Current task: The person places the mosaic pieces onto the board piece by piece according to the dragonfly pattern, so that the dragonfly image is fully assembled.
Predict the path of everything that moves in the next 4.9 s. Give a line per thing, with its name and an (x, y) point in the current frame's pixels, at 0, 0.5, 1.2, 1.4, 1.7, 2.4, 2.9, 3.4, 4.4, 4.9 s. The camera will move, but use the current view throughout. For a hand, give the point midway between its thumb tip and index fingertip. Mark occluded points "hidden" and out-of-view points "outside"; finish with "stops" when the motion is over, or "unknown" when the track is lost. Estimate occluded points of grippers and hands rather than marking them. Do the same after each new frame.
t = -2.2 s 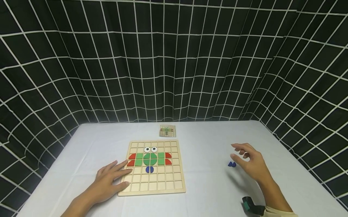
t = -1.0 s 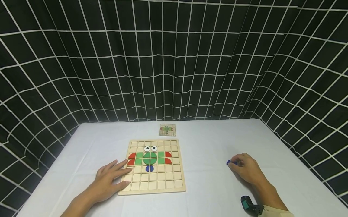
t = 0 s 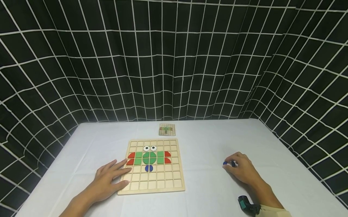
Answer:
blue semicircle mosaic piece: (225, 163) (219, 155) (186, 154) (175, 155) (165, 158) (149, 162) (146, 172) (146, 175) stops
right hand: (228, 164) (223, 155) (188, 156) (178, 158) (167, 160) (151, 163) (147, 173) (147, 176) (149, 173) (164, 155)

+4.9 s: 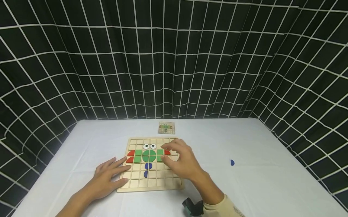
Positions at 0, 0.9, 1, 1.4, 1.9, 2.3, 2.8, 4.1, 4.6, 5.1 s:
blue semicircle mosaic piece: (233, 162) (233, 162) (233, 162) (233, 162) (233, 162) (233, 162) (234, 154) (176, 156) (156, 161) (150, 171)
right hand: (165, 154) (230, 145) (233, 145) (236, 151) (235, 161) (235, 164) (234, 154) (177, 158) (157, 162) (151, 172)

